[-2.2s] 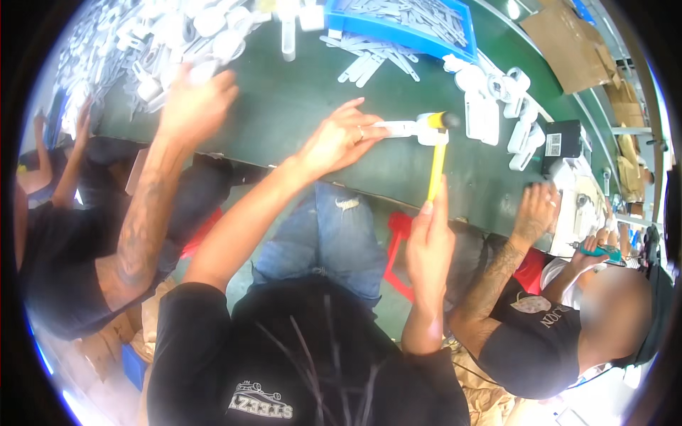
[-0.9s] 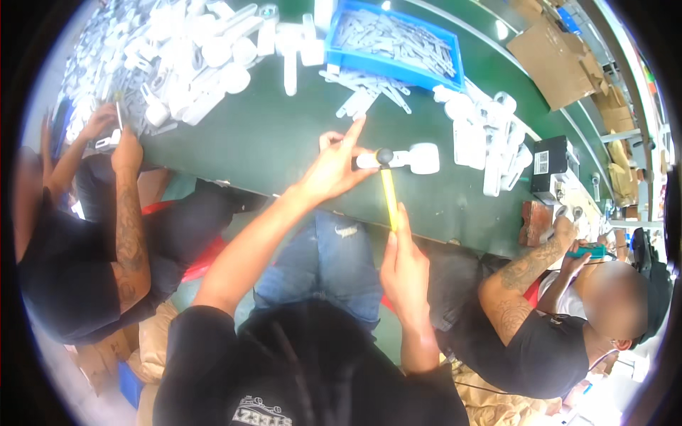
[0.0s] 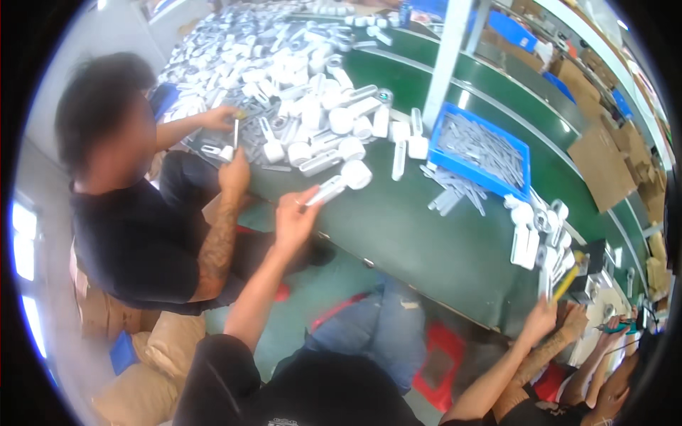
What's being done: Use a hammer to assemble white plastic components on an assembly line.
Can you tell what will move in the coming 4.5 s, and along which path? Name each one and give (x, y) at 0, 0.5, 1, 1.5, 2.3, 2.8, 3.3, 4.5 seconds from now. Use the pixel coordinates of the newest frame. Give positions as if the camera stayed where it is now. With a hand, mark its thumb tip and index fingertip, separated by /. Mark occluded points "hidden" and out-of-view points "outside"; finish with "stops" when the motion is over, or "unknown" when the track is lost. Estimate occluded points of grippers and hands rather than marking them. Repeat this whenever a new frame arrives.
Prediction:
yellow mallet: (562, 291) (454, 257) (495, 272) (492, 265) (465, 249) (469, 244) (475, 250) (468, 303)
white plastic handled housing: (339, 183) (355, 105) (358, 97) (358, 97) (358, 97) hidden hidden hidden
white plastic handled housing: (547, 276) (418, 255) (421, 258) (421, 258) (424, 250) (433, 255) (437, 256) (436, 250)
gray plastic cover strip: hidden (440, 198) (443, 201) (445, 247) (436, 256) (445, 261) (445, 261) (444, 268)
left hand: (319, 202)/(316, 187) (369, 132)/(362, 118) (432, 208)/(433, 198) (425, 234)/(427, 230) (429, 262)/(441, 231) (426, 263)/(433, 252) (436, 262)/(448, 258) (436, 256)/(448, 255)
right hand: (544, 292)/(546, 298) (441, 285)/(449, 275) (468, 282)/(473, 273) (464, 278)/(469, 266) (449, 266)/(448, 259) (453, 266)/(452, 260) (453, 258)/(448, 257) (461, 323)/(470, 307)

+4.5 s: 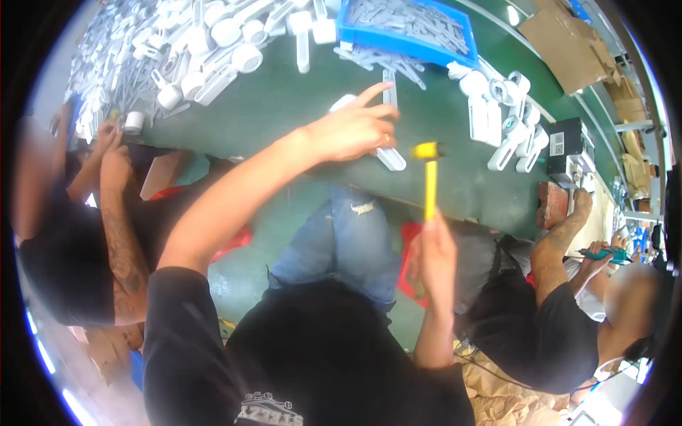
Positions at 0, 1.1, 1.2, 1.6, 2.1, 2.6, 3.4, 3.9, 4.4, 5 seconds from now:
yellow mallet: (430, 194) (418, 169) (428, 169) (380, 171) (353, 189) (341, 241) (463, 173) (508, 147) (402, 158) (459, 169)
white plastic handled housing: (372, 136) (396, 132) (393, 131) (401, 136) (270, 108) (238, 62) (251, 60) hidden hidden hidden
white plastic handled housing: (506, 148) (506, 148) (506, 148) (506, 148) (506, 148) (506, 148) (506, 148) (509, 146) (373, 161) (383, 157)
gray plastic cover strip: (389, 157) (380, 134) (377, 133) (383, 136) (254, 123) hidden hidden hidden hidden hidden
left hand: (376, 145)/(391, 141) (360, 147)/(372, 136) (360, 147)/(371, 130) (356, 149)/(353, 92) (245, 142)/(230, 118) (253, 53)/(246, 45) (408, 280)/(457, 250) (320, 139)/(316, 112) (341, 86)/(347, 68) (354, 81)/(358, 69)
right hand: (429, 219)/(435, 198) (413, 214)/(430, 184) (411, 215)/(430, 183) (378, 211)/(396, 177) (409, 208)/(399, 182) (385, 240)/(369, 224) (365, 246)/(361, 208) (493, 160)/(506, 165) (404, 183)/(408, 169) (435, 182)/(438, 167)

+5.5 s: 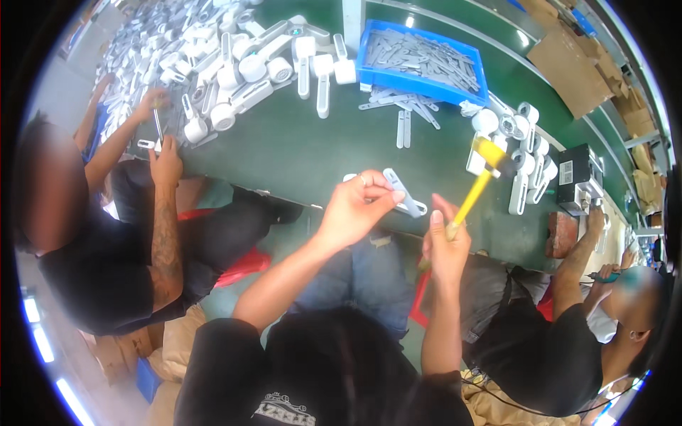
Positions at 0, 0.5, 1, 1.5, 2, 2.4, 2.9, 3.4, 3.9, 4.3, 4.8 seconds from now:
yellow mallet: (472, 197) (466, 192) (424, 173) (448, 176) (454, 182) (450, 234) (429, 232) (451, 238) (400, 216) (523, 198) (533, 227)
white plastic handled housing: (392, 199) (384, 195) (387, 187) (387, 187) (392, 187) (395, 188) (394, 188) (409, 189) (413, 186) (303, 164) (250, 110)
white plastic handled housing: (520, 185) (520, 185) (520, 185) (520, 185) (520, 185) (520, 185) (520, 185) (520, 185) (520, 185) (513, 178) (503, 203)
gray plastic cover strip: (401, 192) (420, 205) (404, 194) (403, 194) (410, 195) (412, 194) (409, 194) (395, 188) (392, 183) (287, 174) hidden
left hand: (397, 196)/(390, 193) (383, 201)/(387, 181) (386, 195)/(390, 180) (385, 196)/(388, 184) (401, 196)/(408, 194) (399, 196)/(410, 192) (398, 197)/(411, 188) (377, 199)/(396, 184) (378, 190)/(374, 142) (273, 189)/(271, 174) (252, 122)/(242, 109)
right hand: (432, 212)/(431, 201) (436, 214)/(430, 207) (417, 200)/(411, 192) (419, 195)/(414, 193) (436, 198)/(432, 196) (434, 270)/(449, 245) (423, 261)/(434, 237) (444, 268)/(447, 248) (398, 255)/(410, 225) (511, 212)/(521, 206) (510, 240)/(517, 235)

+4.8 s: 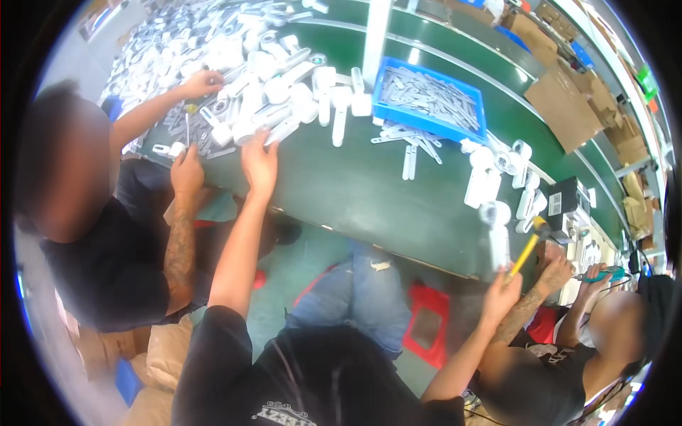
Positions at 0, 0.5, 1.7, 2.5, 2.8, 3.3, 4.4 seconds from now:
yellow mallet: (524, 256) (459, 231) (442, 208) (451, 216) (453, 215) (457, 258) (454, 264)
white plastic handled housing: (274, 130) (291, 125) stops
white plastic handled housing: (498, 234) (400, 219) (399, 217) (405, 220) (409, 222) stops
gray plastic cover strip: (406, 162) (408, 165) (417, 221) (418, 226) (419, 227) (427, 227) (420, 240)
left hand: (274, 141)/(266, 128) (408, 165)/(407, 146) (401, 227)/(415, 190) (402, 228)/(408, 218) (408, 229)/(420, 220) (415, 229)/(423, 227) (409, 230)/(425, 230)
right hand: (503, 267)/(509, 263) (441, 243)/(447, 229) (428, 228)/(428, 223) (433, 227)/(425, 228) (431, 227)/(425, 226) (452, 281)/(459, 264) (445, 290)/(453, 271)

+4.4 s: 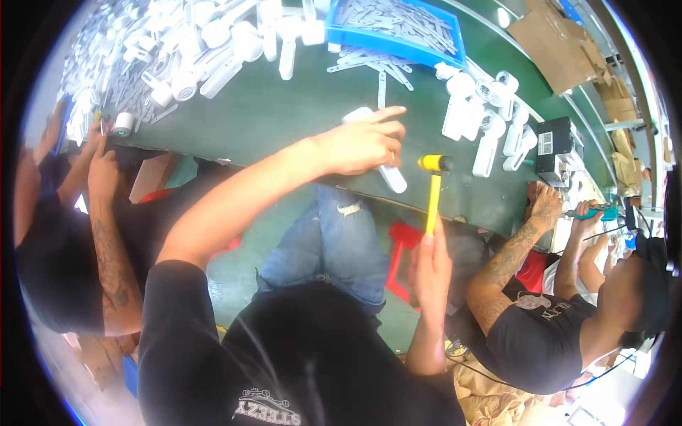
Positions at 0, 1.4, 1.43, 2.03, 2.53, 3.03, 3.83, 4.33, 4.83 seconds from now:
yellow mallet: (434, 202) (409, 174) (412, 177) (415, 98) (435, 86) (426, 126) (477, 173) (482, 184) (411, 134)
white plastic handled housing: (378, 154) (388, 138) (388, 139) (303, 123) (232, 60) stops
white plastic handled housing: hidden (359, 73) (359, 73) (359, 73) (375, 90) (357, 132) (351, 146) (359, 149) (349, 146)
gray plastic cover strip: (391, 176) (370, 139) (370, 141) (283, 136) (211, 102) hidden hidden hidden hidden
gray plastic cover strip: (382, 89) (382, 89) (382, 89) (382, 89) (382, 89) (330, 100) (419, 173) (418, 183) (374, 155)
left hand: (377, 165)/(397, 163) (355, 150)/(368, 139) (355, 150)/(369, 137) (276, 155)/(266, 134) (271, 110)/(269, 90) (310, 115)/(314, 109) (355, 167)/(360, 139) (354, 159)/(363, 137) (358, 158)/(369, 121)
right hand: (425, 234)/(433, 211) (403, 215)/(416, 189) (405, 218)/(419, 190) (409, 137)/(419, 116) (415, 114)/(419, 109) (409, 156)/(406, 150) (437, 185)/(433, 178) (438, 192)/(431, 185) (390, 158)/(386, 154)

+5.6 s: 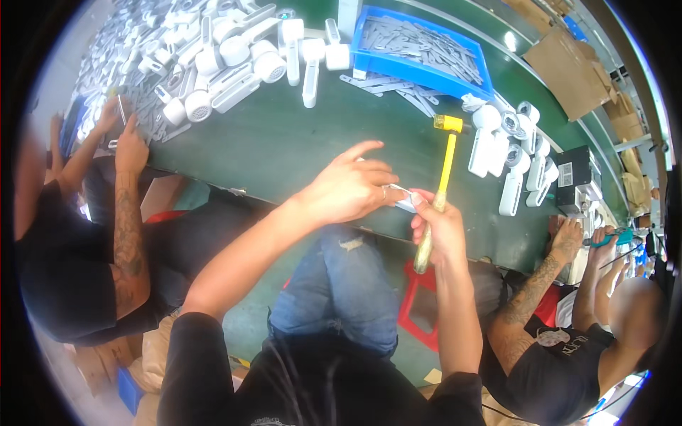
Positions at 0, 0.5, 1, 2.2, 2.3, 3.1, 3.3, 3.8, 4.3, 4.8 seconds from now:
yellow mallet: (444, 174) (449, 182) (441, 245) (455, 252) (462, 252) (437, 236) (411, 236) (436, 132) (444, 180) (480, 204)
white plastic handled housing: (386, 192) (390, 191) (387, 191) (426, 204) (427, 202) (425, 202) (426, 204) (253, 119) (238, 115) (238, 115)
white plastic handled housing: hidden hidden (385, 126) (385, 126) (385, 126) (385, 126) (385, 126) (385, 126) (382, 197) (382, 189)
gray plastic cover strip: (403, 198) (411, 202) (408, 203) (409, 198) (410, 199) (406, 196) (403, 199) (240, 136) (225, 128) (225, 128)
left hand: (390, 201)/(400, 190) (393, 205)/(403, 202) (393, 204)/(404, 201) (388, 204)/(405, 190) (387, 202)/(404, 193) (389, 200)/(389, 138) (388, 202)/(395, 149) (235, 158)/(225, 139) (373, 203)/(389, 177) (425, 126)/(434, 118)
right hand: (414, 193)/(409, 193) (418, 203)/(414, 196) (433, 291)/(444, 261) (444, 291)/(454, 265) (444, 294)/(458, 267) (423, 281)/(442, 249) (408, 272)/(433, 239) (426, 163)/(438, 143) (432, 200)/(421, 204) (459, 217)/(459, 210)

